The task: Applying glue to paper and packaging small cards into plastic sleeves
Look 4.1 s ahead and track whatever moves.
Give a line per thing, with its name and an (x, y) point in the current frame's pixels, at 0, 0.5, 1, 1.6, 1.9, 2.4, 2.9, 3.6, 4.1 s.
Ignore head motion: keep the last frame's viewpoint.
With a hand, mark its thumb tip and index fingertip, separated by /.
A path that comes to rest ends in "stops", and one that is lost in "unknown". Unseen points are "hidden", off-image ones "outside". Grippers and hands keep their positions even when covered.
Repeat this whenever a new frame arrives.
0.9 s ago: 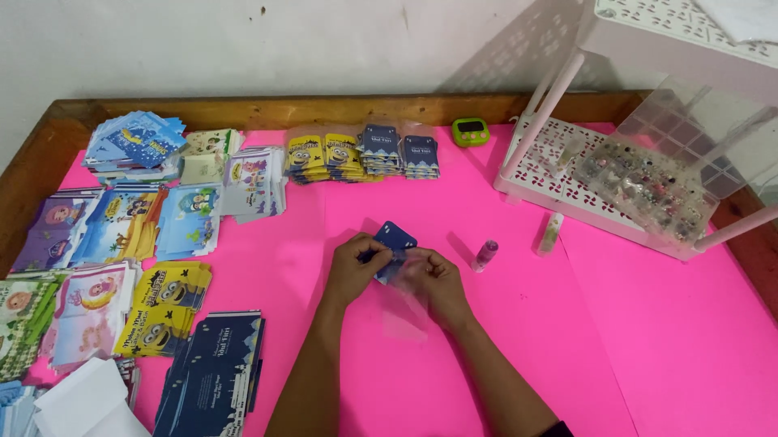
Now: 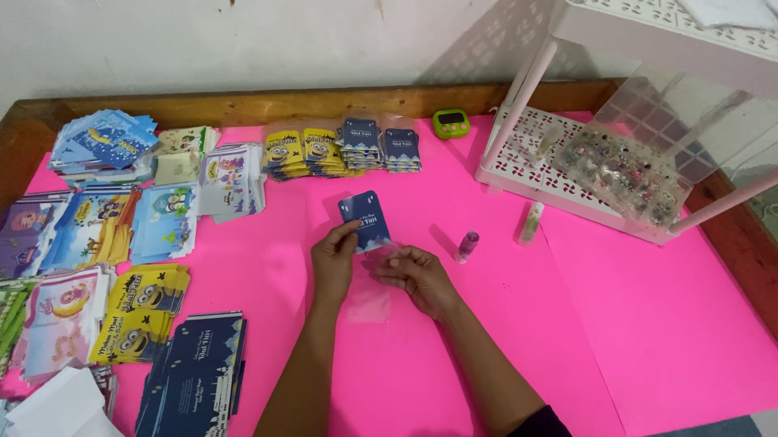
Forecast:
navy Idul Fitri envelope cards: (366, 221) (358, 228) (363, 231) (368, 245) (371, 252) (378, 265) (386, 275) stops
clear plastic sleeve: (368, 277) (384, 286) (387, 293) (391, 291) (393, 291) (390, 294) (387, 286) (388, 277) (391, 275)
left hand: (354, 239)/(358, 221) (352, 233)/(337, 212) (361, 239)/(337, 210) (361, 252)/(357, 221) (363, 247)/(365, 225) (366, 245)/(369, 233) (381, 253)/(380, 237) (377, 249)/(375, 242) (380, 253)/(370, 248)
right hand: (388, 263)/(393, 255) (387, 270)/(390, 257) (382, 272)/(386, 258) (390, 264)/(391, 256) (389, 263)/(390, 256) (382, 268)/(382, 254) (389, 267)/(392, 238) stops

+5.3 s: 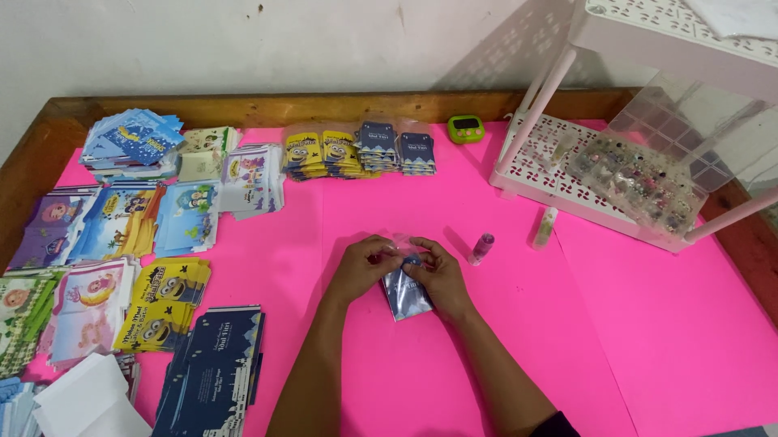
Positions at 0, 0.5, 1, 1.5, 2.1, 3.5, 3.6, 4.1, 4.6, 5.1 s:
navy Idul Fitri envelope cards: (406, 288) (402, 288) (397, 302) (403, 319) (404, 301) (396, 274) (395, 275) (391, 264) (386, 243) (386, 244)
clear plastic sleeve: (405, 279) (402, 282) (397, 290) (401, 307) (404, 289) (394, 262) (394, 263) (389, 251) (385, 232) (385, 232)
left hand: (400, 263)/(398, 255) (400, 257)/(399, 251) (389, 243)/(396, 244) (390, 252)/(395, 245) (398, 270)/(397, 238) (382, 252)/(379, 223) (382, 253)/(378, 223) (377, 243)/(369, 217) (371, 237)/(356, 209) (370, 236)/(352, 207)
right hand: (402, 270)/(411, 241) (408, 253)/(405, 247) (404, 255)/(403, 249) (397, 266)/(395, 260) (419, 250)/(420, 248) (411, 268)/(411, 249) (412, 269)/(410, 252) (407, 275)/(409, 261) (406, 264)/(410, 247) (409, 264)/(409, 250)

